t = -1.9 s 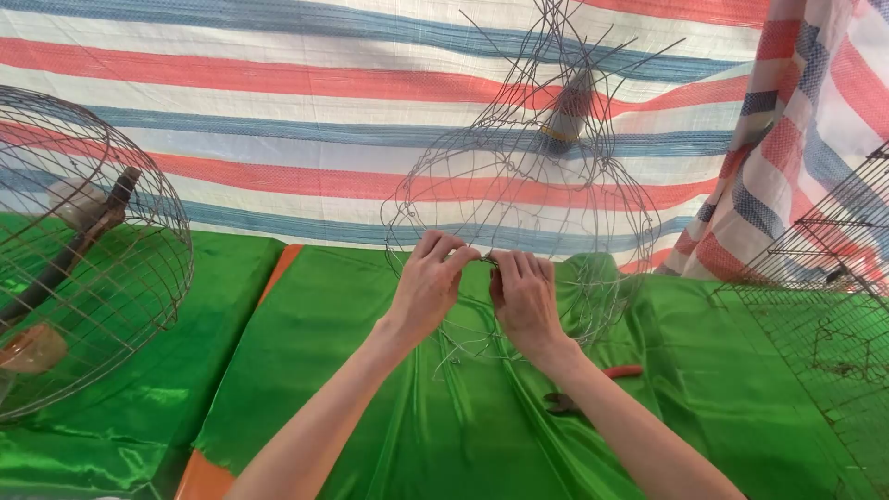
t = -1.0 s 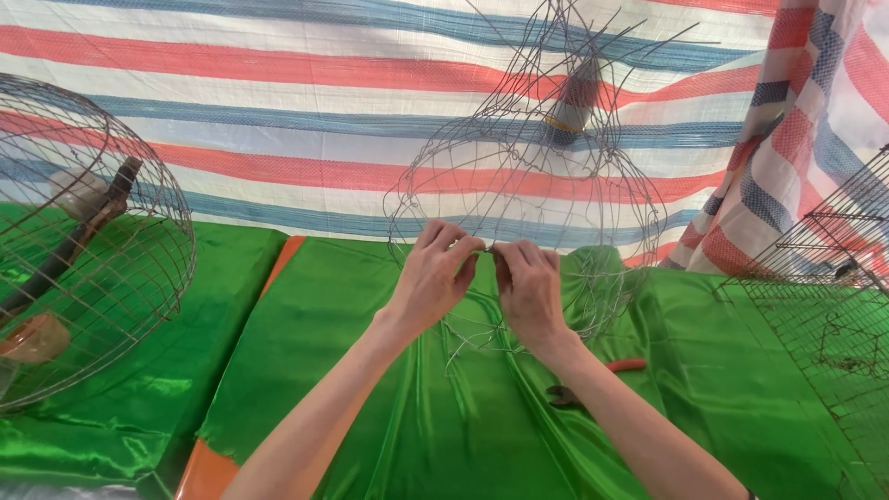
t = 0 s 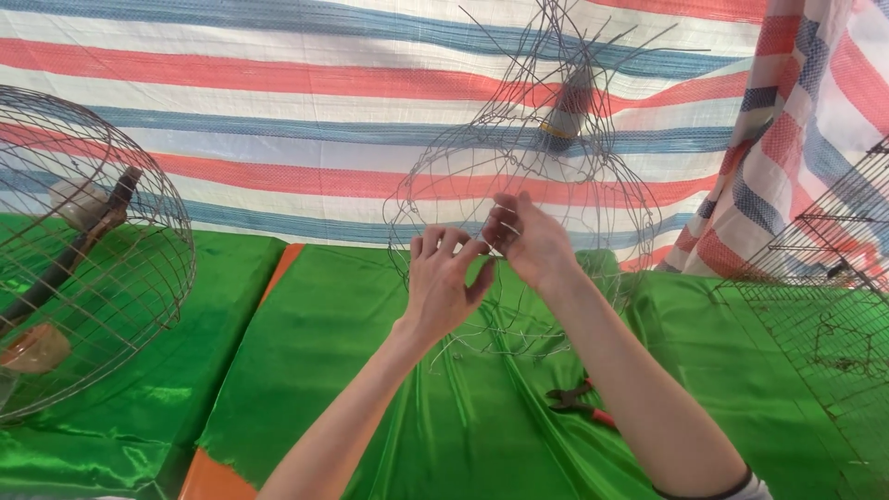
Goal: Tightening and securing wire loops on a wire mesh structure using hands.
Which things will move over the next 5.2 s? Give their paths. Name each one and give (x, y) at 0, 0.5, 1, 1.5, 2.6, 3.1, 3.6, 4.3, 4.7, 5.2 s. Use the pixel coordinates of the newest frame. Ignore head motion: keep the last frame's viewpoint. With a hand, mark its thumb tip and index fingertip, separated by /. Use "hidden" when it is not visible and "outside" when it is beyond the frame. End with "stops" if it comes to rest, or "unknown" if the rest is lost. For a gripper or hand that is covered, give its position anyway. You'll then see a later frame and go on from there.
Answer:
left hand: (493, 260)/(486, 258) (492, 255)/(491, 254) (492, 257)/(488, 263) (496, 259)/(492, 266) (479, 263)/(495, 254) (480, 244)/(485, 214) (449, 205)/(455, 188) (467, 231)/(471, 227) (461, 239)/(474, 235) (450, 257)/(477, 240)
right hand: (528, 195)/(502, 197) (531, 187)/(503, 188) (530, 186)/(501, 182) (529, 187)/(500, 181) (568, 243)/(545, 227) (519, 262)/(522, 231) (524, 250)/(520, 241) (660, 193)/(686, 182) (651, 199)/(658, 190) (702, 184)/(687, 169)

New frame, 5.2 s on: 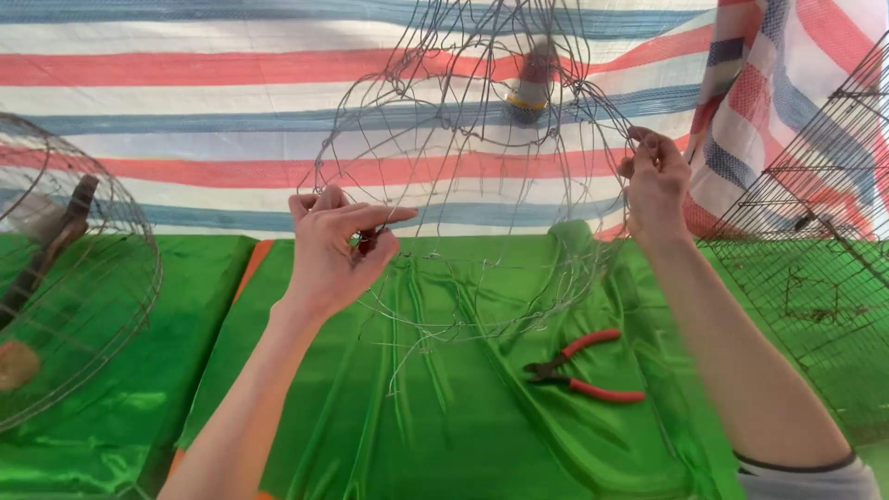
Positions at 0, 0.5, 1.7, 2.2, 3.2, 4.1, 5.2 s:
unfinished dome-shaped wire mesh cage: (469, 174) (463, 220) (443, 207) (454, 195) (455, 191) (452, 197) (458, 198)
left hand: (386, 240)/(412, 221) (390, 295)/(397, 283) (371, 324)/(377, 306) (403, 285)/(420, 291) (400, 285)/(421, 295) (386, 274)/(418, 292) (388, 277)/(417, 295)
right hand: (649, 144)/(633, 131) (599, 222)/(613, 192) (452, 302)/(434, 265) (449, 312)/(437, 299) (445, 302)/(424, 292) (475, 363)/(460, 349) (457, 312)/(442, 307)

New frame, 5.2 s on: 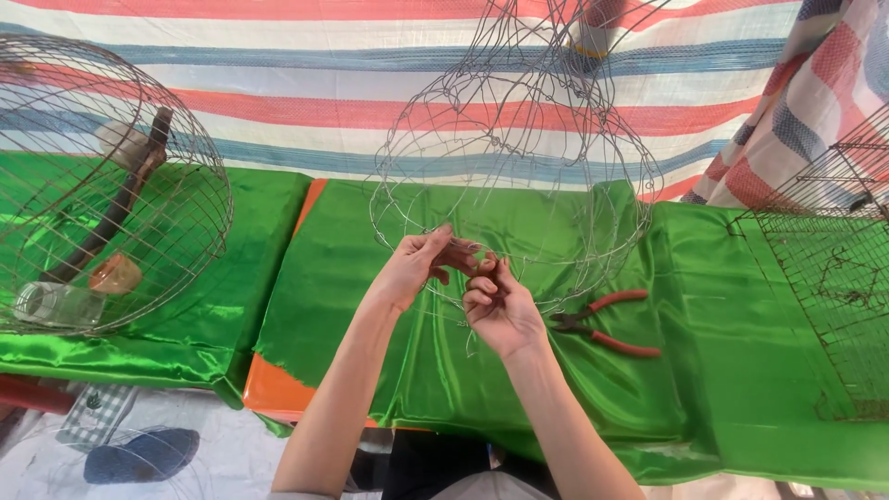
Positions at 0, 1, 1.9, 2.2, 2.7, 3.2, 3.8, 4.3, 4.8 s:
left hand: (451, 226)/(474, 243) (478, 241)/(477, 242) (494, 313)/(492, 285) (498, 307)/(500, 301) (483, 302)/(490, 300) (487, 306)/(492, 300) (495, 303)/(506, 302) (488, 308)/(493, 301) (496, 308)/(490, 304)
right hand: (504, 260)/(492, 254) (490, 294)/(490, 268) (502, 250)/(493, 247) (502, 252)/(489, 251) (508, 252)/(494, 256) (587, 240)/(571, 235) (544, 255)/(541, 242) (527, 268)/(555, 254) (535, 264)/(557, 245)

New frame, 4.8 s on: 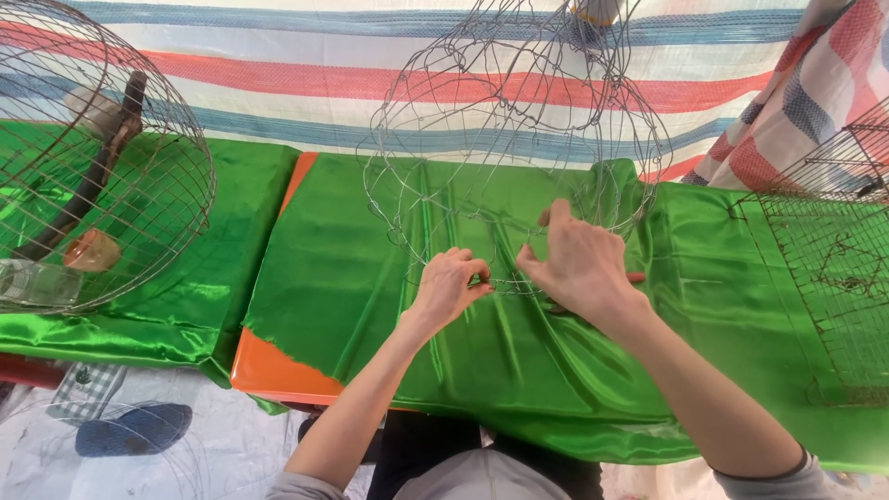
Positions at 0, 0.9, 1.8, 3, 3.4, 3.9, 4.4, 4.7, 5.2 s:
left hand: (486, 291)/(481, 286) (490, 291)/(466, 286) (490, 292)/(466, 289) (492, 288)/(467, 284) (489, 285)/(470, 286) (487, 326)/(491, 302) (492, 302)/(495, 287) (493, 291)/(498, 287) (481, 290)/(498, 279)
right hand: (527, 247)/(550, 228) (557, 238)/(584, 206) (512, 263)/(592, 242) (479, 299)/(572, 267) (488, 298)/(569, 270) (494, 299)/(573, 268) (497, 294)/(579, 256) (497, 290)/(580, 254) (555, 296)/(587, 248)

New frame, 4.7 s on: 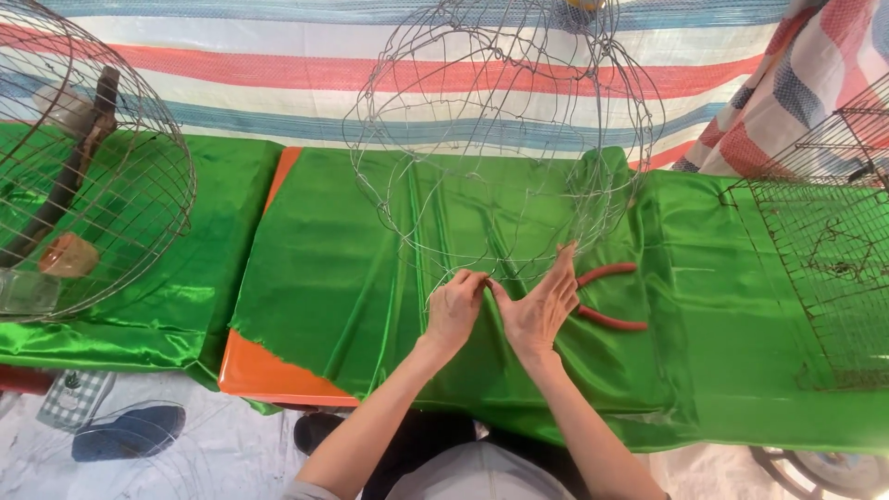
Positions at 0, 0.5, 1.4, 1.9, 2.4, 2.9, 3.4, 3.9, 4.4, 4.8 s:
left hand: (483, 284)/(488, 280) (471, 284)/(488, 272) (482, 287)/(485, 282) (498, 284)/(500, 275) (497, 287)/(504, 283) (491, 301)/(499, 284) stops
right hand: (487, 284)/(569, 246) (545, 288)/(576, 240) (543, 293)/(575, 239) (545, 294)/(573, 239) (551, 295)/(576, 238) (546, 307)/(572, 257) (563, 293)/(570, 274) (529, 293)/(528, 282) stops

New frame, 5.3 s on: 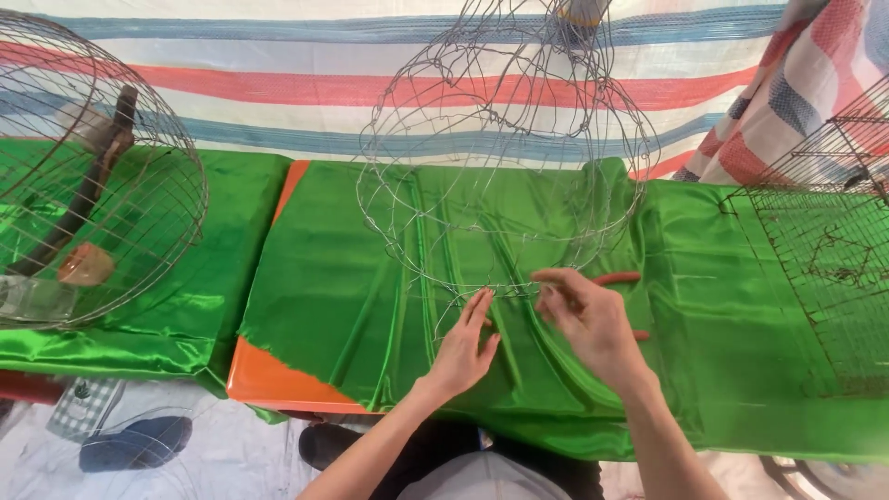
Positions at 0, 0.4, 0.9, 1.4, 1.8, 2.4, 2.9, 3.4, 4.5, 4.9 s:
left hand: (495, 339)/(492, 293) (455, 313)/(467, 303) (460, 232)/(475, 214) (464, 229)/(487, 222) (460, 229)/(481, 225) (462, 230)/(484, 227) (462, 230)/(485, 227) (453, 233)/(477, 228) (475, 217)/(496, 226) (475, 216)/(499, 219)
right hand: (548, 297)/(531, 280) (516, 233)/(501, 220) (497, 213)/(495, 183) (499, 200)/(484, 198) (510, 181)/(487, 189) (509, 181)/(489, 197) (508, 181)/(491, 196) (508, 179)/(486, 175) (522, 108)/(514, 143) (521, 104)/(512, 144)

